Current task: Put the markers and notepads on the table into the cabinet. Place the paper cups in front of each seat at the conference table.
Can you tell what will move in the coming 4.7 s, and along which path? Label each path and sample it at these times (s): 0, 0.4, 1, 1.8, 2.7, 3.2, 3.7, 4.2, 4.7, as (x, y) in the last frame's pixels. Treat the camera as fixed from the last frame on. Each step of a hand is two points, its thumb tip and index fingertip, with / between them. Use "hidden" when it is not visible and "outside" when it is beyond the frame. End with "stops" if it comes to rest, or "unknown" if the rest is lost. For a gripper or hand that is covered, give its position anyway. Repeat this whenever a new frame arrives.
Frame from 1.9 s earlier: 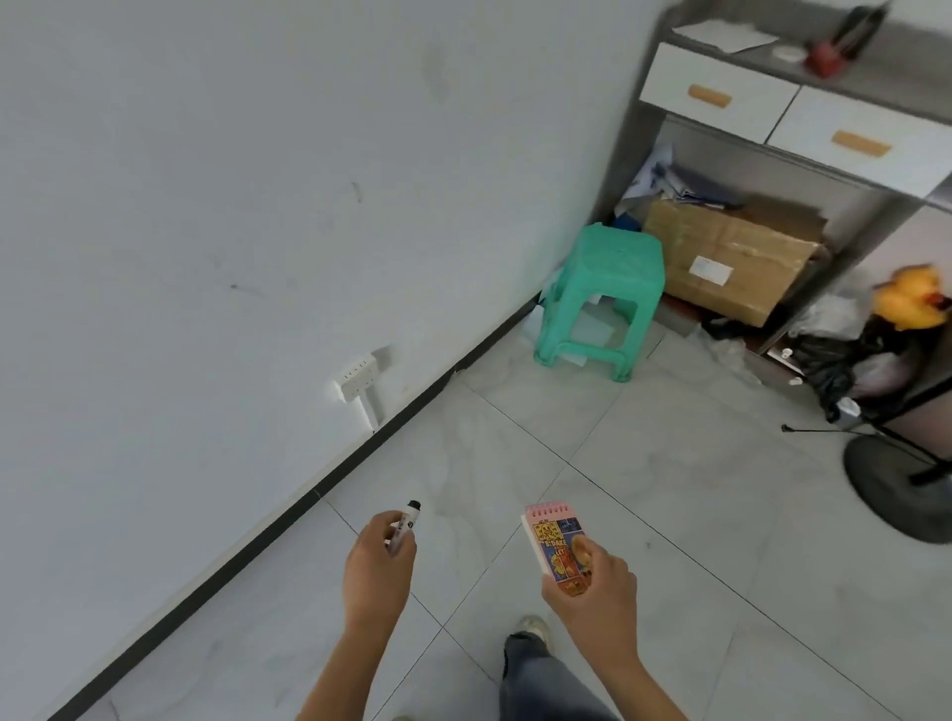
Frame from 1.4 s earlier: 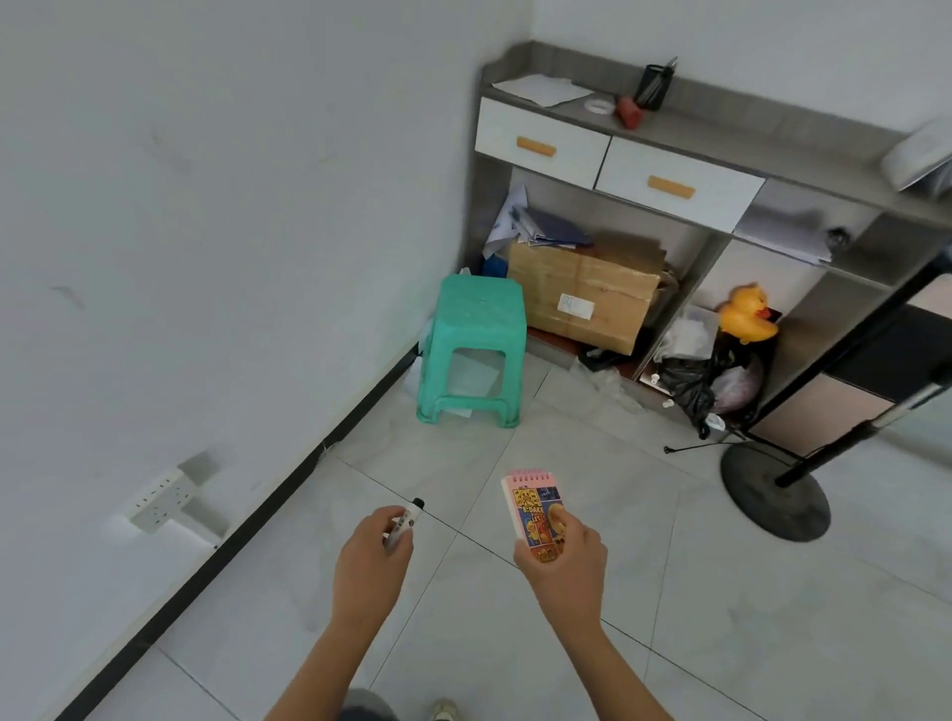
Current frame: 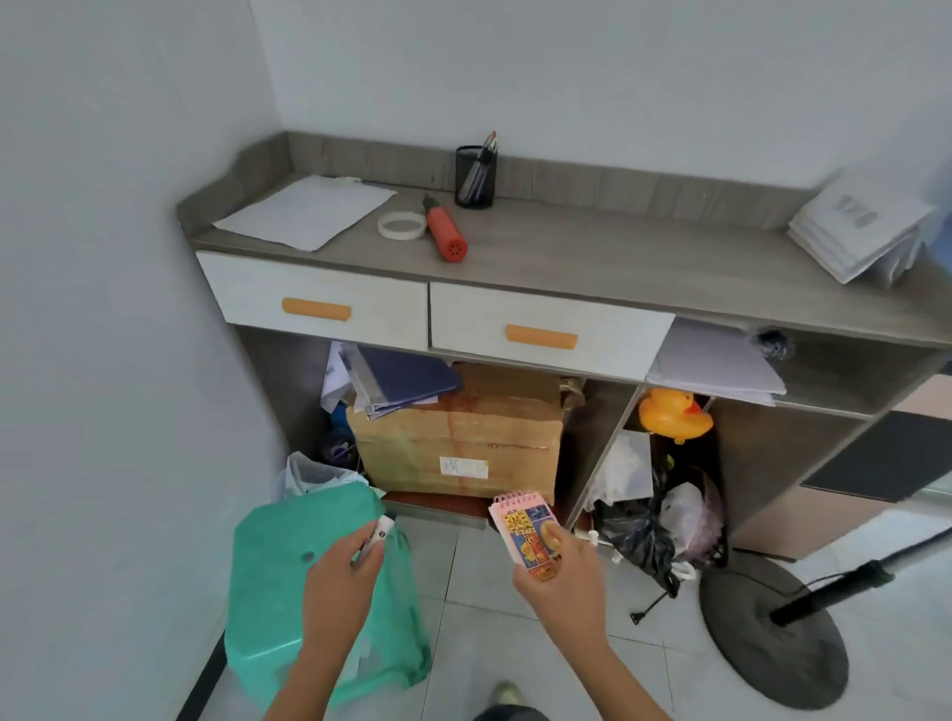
white marker with black cap: (373, 541) (477, 276) (483, 192) hidden (489, 227) hidden hidden hidden hidden
small pink spiral notepad: (527, 534) (578, 296) (540, 240) (526, 226) (530, 240) hidden hidden hidden hidden
left hand: (377, 537)/(378, 522) (475, 294)/(470, 265) (485, 208)/(484, 193) (489, 213)/(480, 211) (417, 549)/(398, 572) outside unknown
right hand: (517, 563)/(545, 522) (562, 319)/(589, 289) (532, 250)/(557, 232) (517, 237)/(539, 221) (464, 441)/(442, 441) (485, 626)/(457, 609) outside unknown

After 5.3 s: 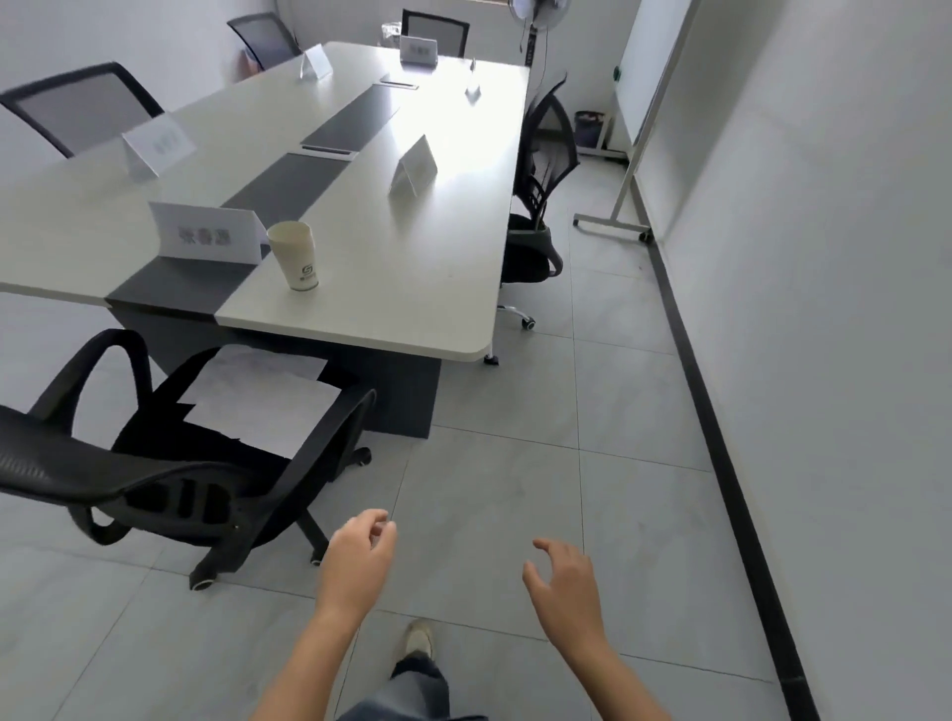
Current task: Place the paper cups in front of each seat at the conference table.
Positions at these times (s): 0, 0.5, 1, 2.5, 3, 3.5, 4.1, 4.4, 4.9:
stack of white paper cups: (295, 256) (295, 256) (295, 256) (283, 234) (266, 240) (217, 277) (265, 280) (338, 283) (486, 278)
left hand: (387, 520)/(387, 512) (261, 427)/(260, 420) (239, 341)/(236, 337) (295, 254)/(273, 220) (282, 258)/(253, 226) (241, 291)/(192, 263) (284, 298)/(246, 261) (347, 305)/(333, 263) (490, 300)/(485, 262)
right hand: (528, 556)/(532, 530) (391, 433)/(397, 417) (317, 331)/(319, 325) (300, 241)/(300, 249) (275, 230)/(279, 243) (322, 285)/(312, 268) (283, 261)/(277, 260) (352, 298)/(344, 299) (496, 291)/(490, 293)

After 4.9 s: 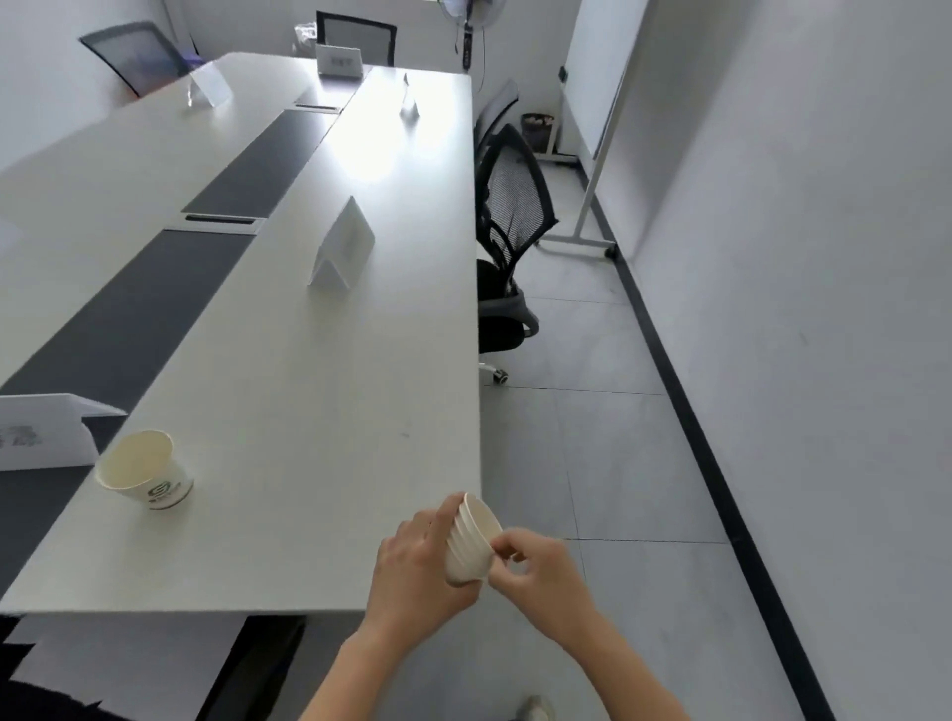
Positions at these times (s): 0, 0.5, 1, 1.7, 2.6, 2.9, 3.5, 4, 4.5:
stack of white paper cups: (470, 540) (647, 462) (625, 311) (514, 238) (432, 241) (439, 213) (533, 130) (637, 117) (649, 126)
white paper cup with logo: hidden hidden (606, 342) (509, 270) (421, 246) (428, 232) (427, 239) (427, 239) hidden
left hand: (481, 576)/(463, 492) (634, 507)/(619, 433) (622, 348)/(606, 304) (526, 256)/(488, 244) (445, 254)/(404, 249) (457, 224)/(406, 228) (541, 159)/(513, 137) (640, 143)/(618, 123) (651, 148)/(637, 131)
right hand: (490, 560)/(480, 573) (654, 477)/(648, 482) (622, 322)/(639, 322) (534, 232)/(542, 227) (438, 221)/(430, 214) (438, 201)/(430, 190) (541, 153)/(533, 161) (642, 136)/(634, 142) (652, 132)/(654, 142)

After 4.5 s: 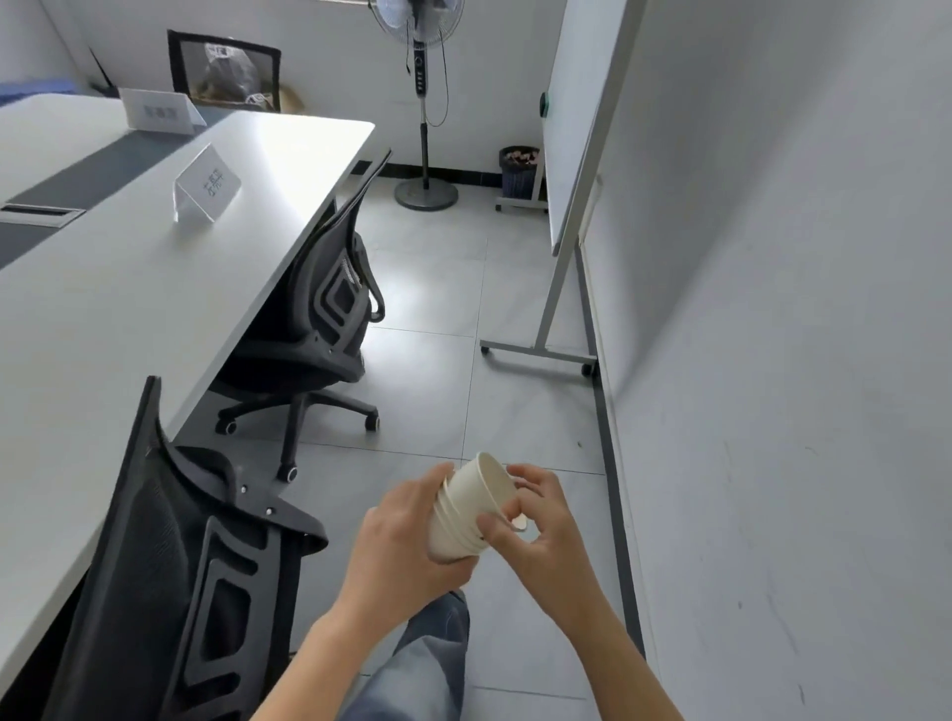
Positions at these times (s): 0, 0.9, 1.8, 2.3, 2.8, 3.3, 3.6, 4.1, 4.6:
stack of white paper cups: (458, 520) (429, 281) (374, 130) (280, 120) (257, 153) (307, 130) (364, 104) (398, 89) (382, 56)
white paper cup with logo: (485, 495) (452, 268) (454, 166) (362, 114) (301, 161) stops
left hand: (480, 556)/(459, 468) (444, 291)/(427, 253) (401, 131)/(349, 123) (305, 115)/(255, 116) (277, 149)/(234, 148) (325, 134)/(288, 124) (380, 105)/(349, 98) (408, 89)/(388, 86) (392, 57)/(378, 51)
right hand: (479, 522)/(496, 534) (455, 264)/(473, 268) (461, 158)/(468, 155) (359, 111)/(362, 97) (301, 160)/(293, 145) (316, 110)/(306, 109) (375, 95)/(367, 97) (405, 91)/(403, 93) (384, 49)/(385, 45)

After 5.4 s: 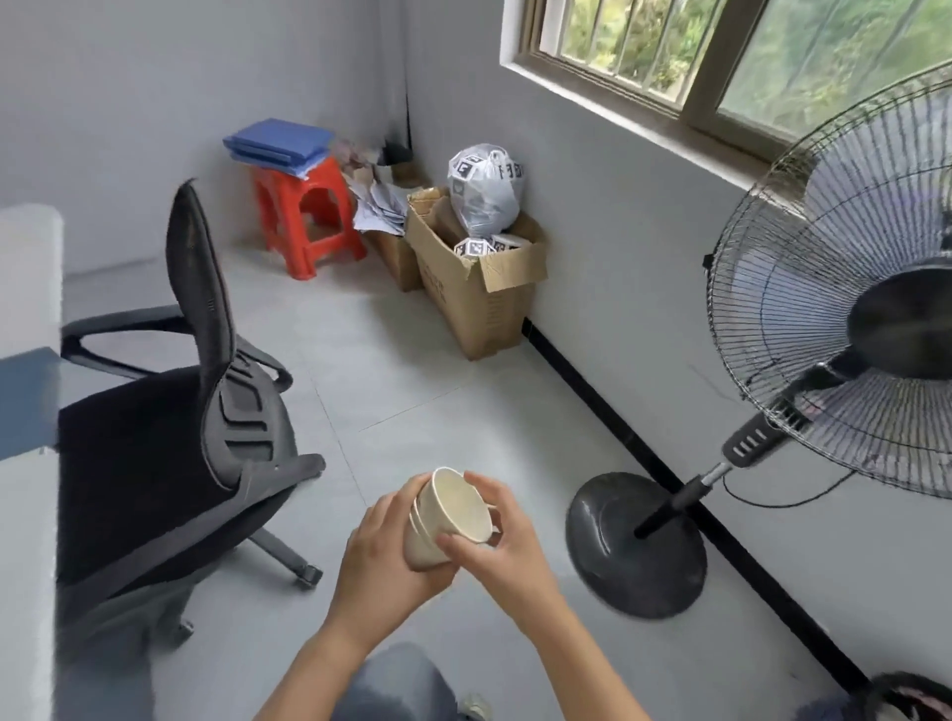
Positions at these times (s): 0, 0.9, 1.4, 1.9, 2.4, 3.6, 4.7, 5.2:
stack of white paper cups: (427, 535) (190, 226) (35, 262) (18, 321) (20, 331) (175, 133) (77, 101) (1, 86)
white paper cup with logo: (455, 508) (206, 196) (24, 205) (0, 271) outside stops
white paper cup with logo: hidden hidden hidden hidden hidden hidden (72, 88) outside
left hand: (459, 568)/(441, 475) (233, 224)/(161, 186) (77, 248)/(3, 246) (49, 311)/outside (48, 321)/outside (200, 135)/(146, 124) (95, 98)/(70, 93) (14, 77)/outside
right hand: (433, 544)/(451, 477) (204, 208)/(195, 169) (30, 207)/outside (7, 270)/outside (5, 301)/outside (193, 119)/(188, 130) (75, 91)/(69, 85) outside

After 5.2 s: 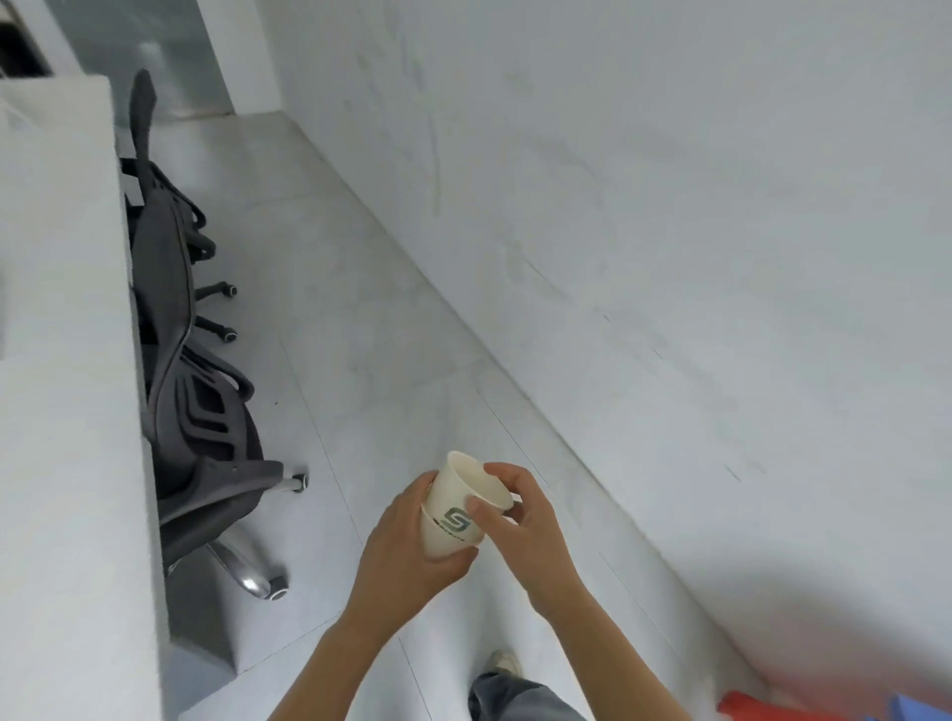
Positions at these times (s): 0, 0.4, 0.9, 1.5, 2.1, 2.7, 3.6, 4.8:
stack of white paper cups: (445, 534) (451, 446) (335, 312) (290, 249) (230, 184) (50, 214) (23, 257) (116, 154)
white paper cup with logo: (467, 497) (469, 397) (335, 250) (289, 190) (280, 138) (153, 152) (39, 230) (59, 126)
left hand: (480, 550)/(449, 474) (482, 454)/(444, 407) (361, 311)/(302, 277) (313, 244)/(259, 231) (251, 180)/(194, 172) (53, 188)/outside (47, 246)/outside (144, 158)/(85, 146)
right hand: (465, 499)/(477, 468) (463, 406)/(472, 385) (339, 267)/(348, 249) (292, 206)/(295, 188) (285, 143)/(290, 142) (154, 167)/(155, 148) (51, 246)/(25, 233) (132, 156)/(117, 139)

